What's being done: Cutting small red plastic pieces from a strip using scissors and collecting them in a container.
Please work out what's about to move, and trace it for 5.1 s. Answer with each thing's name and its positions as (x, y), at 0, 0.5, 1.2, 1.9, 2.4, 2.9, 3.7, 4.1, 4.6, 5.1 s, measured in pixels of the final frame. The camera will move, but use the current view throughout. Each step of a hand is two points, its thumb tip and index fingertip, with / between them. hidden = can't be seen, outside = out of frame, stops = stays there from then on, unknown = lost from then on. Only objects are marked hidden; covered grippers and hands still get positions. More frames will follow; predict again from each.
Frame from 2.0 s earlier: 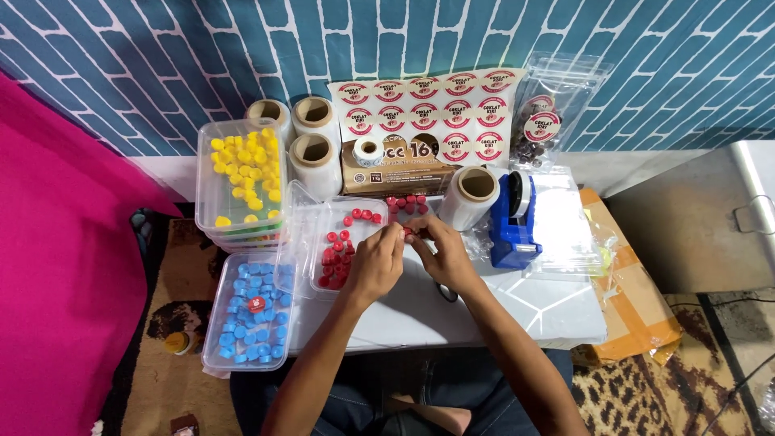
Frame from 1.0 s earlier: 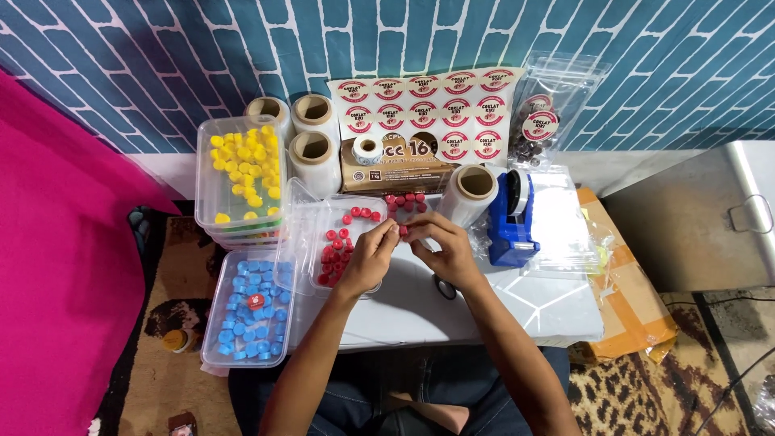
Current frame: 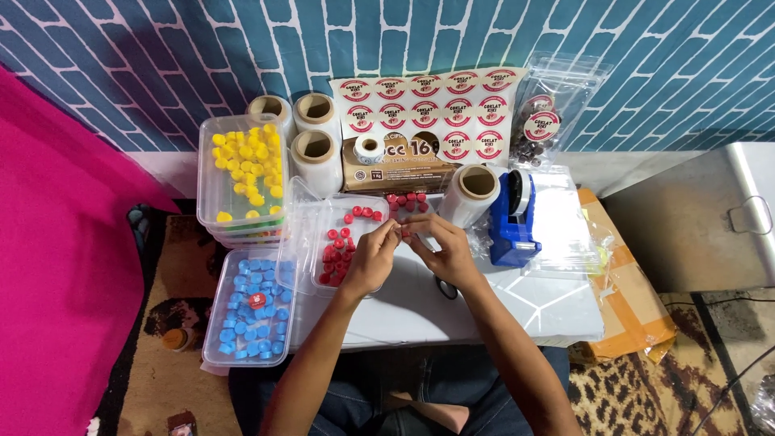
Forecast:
black-handled scissors: (446, 286) (446, 286) (446, 286) (446, 286) (446, 286) (446, 286) (446, 286) (446, 286) (439, 267) (447, 270)
right hand: (403, 234)/(401, 227) (401, 237)/(402, 230) (406, 235)/(403, 232) (406, 235)/(404, 227) (402, 236)/(404, 228) (403, 237)/(405, 226) (406, 234)/(405, 233) (408, 236)/(406, 229) (449, 278)/(461, 276) (456, 290)/(467, 289)

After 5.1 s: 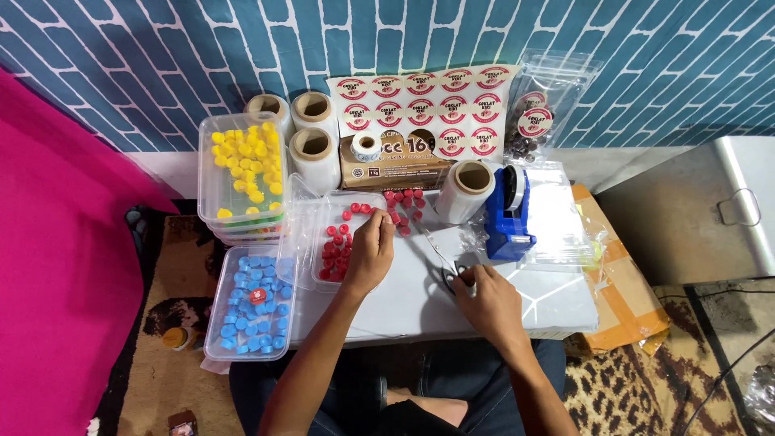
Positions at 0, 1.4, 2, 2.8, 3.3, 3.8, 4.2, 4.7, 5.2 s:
black-handled scissors: (446, 264) (434, 276) (437, 274) (437, 270) (432, 268) (455, 268) (449, 256) (440, 256) (440, 256)
small red piece: (403, 226) (415, 226) (422, 231) (417, 228) (421, 229) stops
clear plastic strip: (395, 218) (406, 220) (410, 222) (407, 221) (405, 221) (405, 224) (406, 231) (420, 240) (400, 225)
left hand: (386, 218)/(394, 228) (408, 230)/(411, 234) (414, 235)/(416, 240) (410, 229)/(411, 236) (403, 227)/(405, 233) (408, 230)/(409, 230) (410, 236)/(410, 224) (417, 245)/(417, 235) (402, 224)/(401, 216)
right hand: (454, 283)/(465, 283) (432, 296)/(440, 305) (436, 290)/(442, 302) (432, 288)/(442, 294) (428, 288)/(437, 292) (461, 290)/(464, 281) (454, 279)/(459, 269) (424, 246)/(420, 238) (469, 237)/(467, 240)

